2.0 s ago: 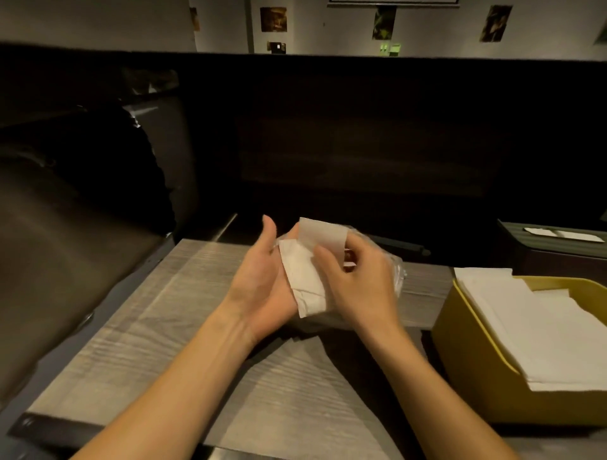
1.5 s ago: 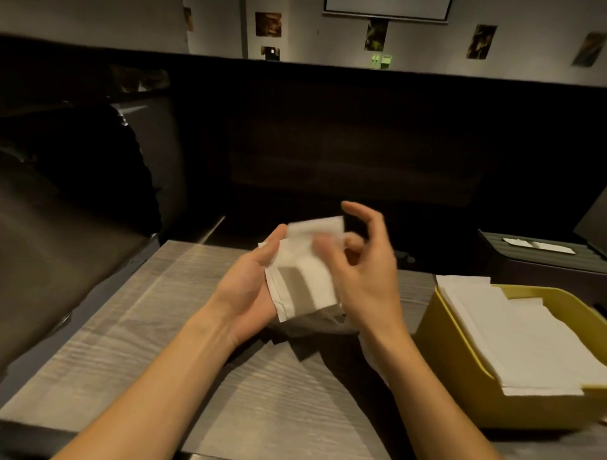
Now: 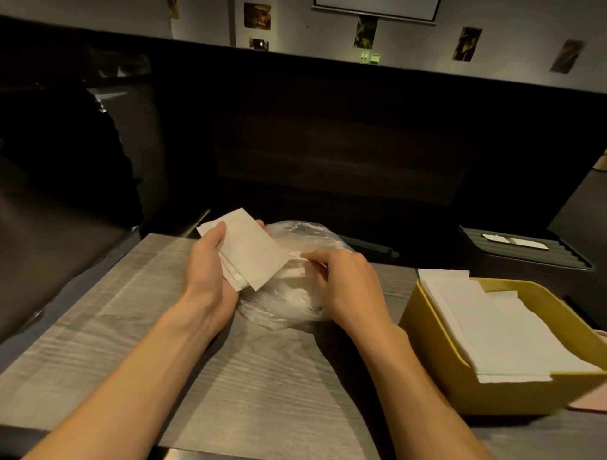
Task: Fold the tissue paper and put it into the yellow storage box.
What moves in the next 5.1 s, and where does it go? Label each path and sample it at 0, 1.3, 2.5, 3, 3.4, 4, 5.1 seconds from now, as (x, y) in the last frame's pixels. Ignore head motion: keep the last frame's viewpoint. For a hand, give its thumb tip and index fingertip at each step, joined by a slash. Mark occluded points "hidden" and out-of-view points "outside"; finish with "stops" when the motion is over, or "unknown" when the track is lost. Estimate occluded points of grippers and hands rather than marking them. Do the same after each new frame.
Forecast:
stack of white tissues: (245, 249) (279, 254) (282, 253) (278, 254) (285, 247) (290, 275) (236, 258)
left hand: (223, 225)/(250, 224) (265, 222)/(292, 229) (277, 231)/(296, 232) (269, 233)/(289, 234) (256, 234)/(283, 233) (273, 226)/(309, 237) (226, 242)/(241, 236)
right hand: (310, 259)/(300, 247) (275, 260)/(311, 211) (311, 229)/(315, 209) (308, 234)/(312, 213) (324, 216)/(322, 195) (307, 227)/(302, 231) (307, 261)/(300, 253)

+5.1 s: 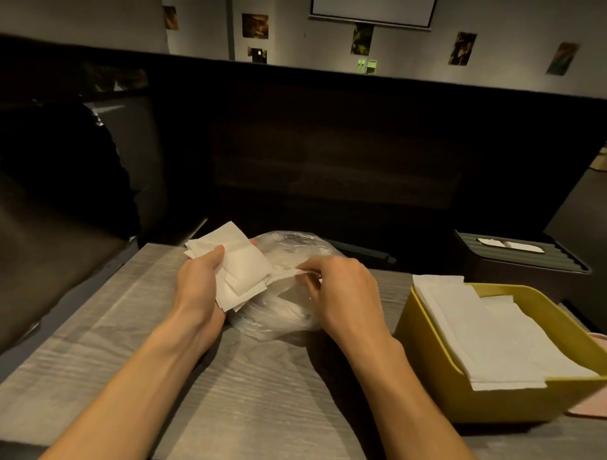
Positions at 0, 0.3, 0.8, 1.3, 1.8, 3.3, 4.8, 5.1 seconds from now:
stack of white tissues: (232, 266) (223, 258) (270, 262) (280, 268) (276, 274) (302, 354) (298, 350) (303, 318)
left hand: (222, 250)/(237, 243) (211, 243)/(224, 234) (254, 249)/(274, 246) (286, 268)/(289, 244) (272, 242)/(286, 240) (284, 365)/(292, 298) (277, 345)/(257, 288) (283, 305)/(267, 255)
right hand: (303, 267)/(296, 260) (305, 236)/(304, 237) (325, 212)/(305, 230) (330, 215)/(306, 235) (301, 234)/(296, 220) (317, 359)/(312, 315) (322, 343)/(319, 322) (340, 326)/(330, 280)

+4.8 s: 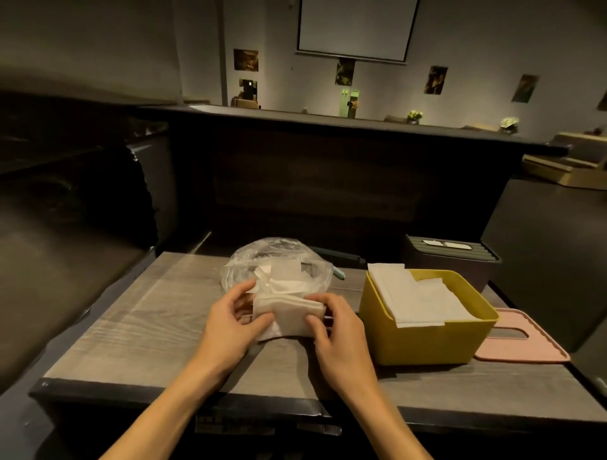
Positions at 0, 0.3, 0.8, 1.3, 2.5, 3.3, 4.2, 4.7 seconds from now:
stack of white tissues: (287, 315) (289, 283) (448, 250) (452, 293) (430, 295) stops
stack of white tissues: (283, 276) (283, 276) (283, 276) (283, 276) (283, 276) (277, 278) (279, 254) (282, 259)
left hand: (272, 317)/(257, 277) (276, 282)/(265, 248) (421, 228)/(405, 183) (443, 280)/(441, 258) (346, 261)/(343, 258) (275, 301)/(278, 245) (272, 253)/(280, 249) (266, 244)/(283, 244)
right hand: (305, 313)/(302, 295) (313, 290)/(307, 261) (460, 270)/(466, 244) (465, 298)/(453, 295) (349, 250)/(338, 235) (286, 281)/(281, 263) (294, 239)/(275, 264) (293, 251)/(294, 245)

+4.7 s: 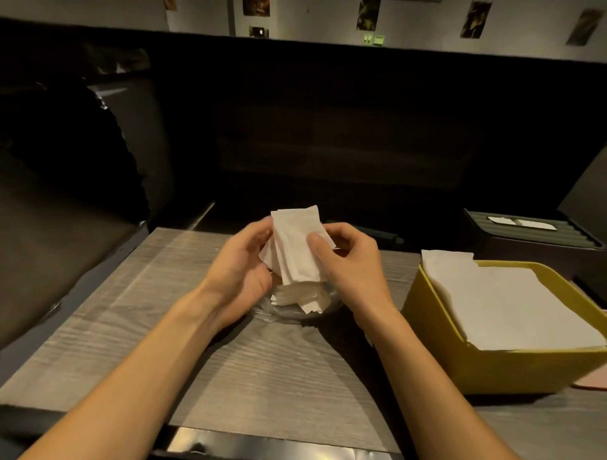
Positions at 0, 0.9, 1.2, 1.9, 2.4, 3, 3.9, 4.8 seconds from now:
stack of white tissues: (298, 245) (243, 231) (278, 254) (248, 246) (264, 243) (281, 235) (294, 256) (292, 253)
left hand: (277, 223)/(298, 223) (230, 209)/(246, 205) (281, 223)/(298, 224) (253, 239)/(250, 220) (262, 236)/(262, 216) (268, 226)/(277, 207) (286, 270)/(261, 206) (289, 258)/(281, 210)
right hand: (313, 232)/(313, 224) (326, 213)/(320, 213) (298, 219)/(293, 210) (295, 276)/(282, 262) (345, 215)/(341, 201) (283, 247)/(313, 207) (295, 265)/(314, 215) (310, 243)/(295, 236)

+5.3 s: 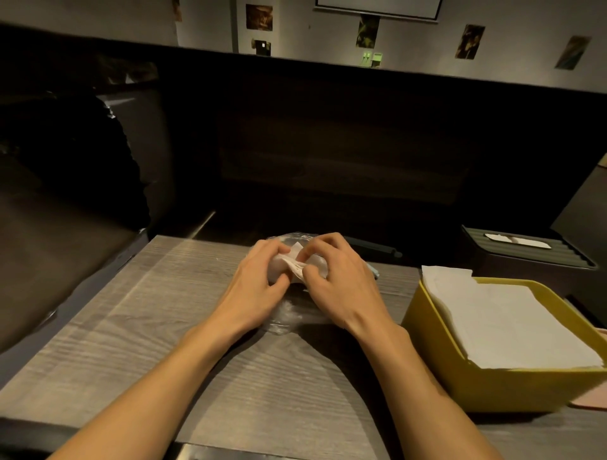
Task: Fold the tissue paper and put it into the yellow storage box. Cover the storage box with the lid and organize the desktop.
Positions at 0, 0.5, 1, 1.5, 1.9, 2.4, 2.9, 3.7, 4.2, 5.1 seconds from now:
stack of white tissues: (293, 266) (294, 271) (293, 267) (294, 251) (379, 221) (547, 296) (512, 330) (522, 318) (522, 318) hidden
pink slotted lid: (595, 389) (595, 389) (595, 389) (595, 389) (595, 389) (595, 389) (595, 389) outside outside (488, 309)
left hand: (288, 273)/(296, 259) (290, 276)/(296, 274) (287, 276)/(268, 231) (277, 246)/(271, 214) (360, 193)/(350, 151) (530, 257)/(521, 220) (505, 286)/(483, 262) (511, 305)/(474, 260) (576, 255)/(531, 226) (423, 284)/(399, 243)
right hand: (304, 261)/(296, 259) (279, 280)/(291, 266) (303, 281)/(313, 235) (317, 242)/(312, 233) (410, 214)/(402, 191) (598, 307)/(581, 290) (522, 313)/(503, 290) (541, 328)/(525, 320) outside (520, 284)/(507, 263)

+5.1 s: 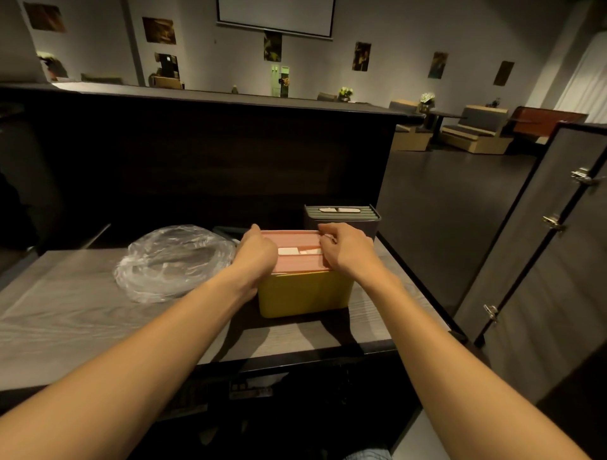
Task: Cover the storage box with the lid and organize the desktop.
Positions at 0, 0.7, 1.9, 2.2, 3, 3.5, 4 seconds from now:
clear plastic bag: (175, 263) (175, 263) (167, 260) (158, 253) (162, 256) (109, 319) outside
pink slotted lid: (299, 251) (292, 256) (358, 239) (358, 239) (358, 239) (358, 239) hidden
light blue sealing clip: (239, 245) (239, 245) (237, 245) (223, 244) (197, 261) (122, 361) outside
left hand: (261, 244)/(248, 220) (261, 246)/(250, 230) (216, 266)/(205, 238) (181, 264)/(185, 266) (167, 254)/(179, 249) (139, 299)/(145, 298) outside
right hand: (320, 233)/(319, 223) (306, 239)/(310, 224) (240, 254)/(247, 230) (240, 248)/(238, 242) (223, 249)/(220, 243) (126, 277)/(122, 265) outside

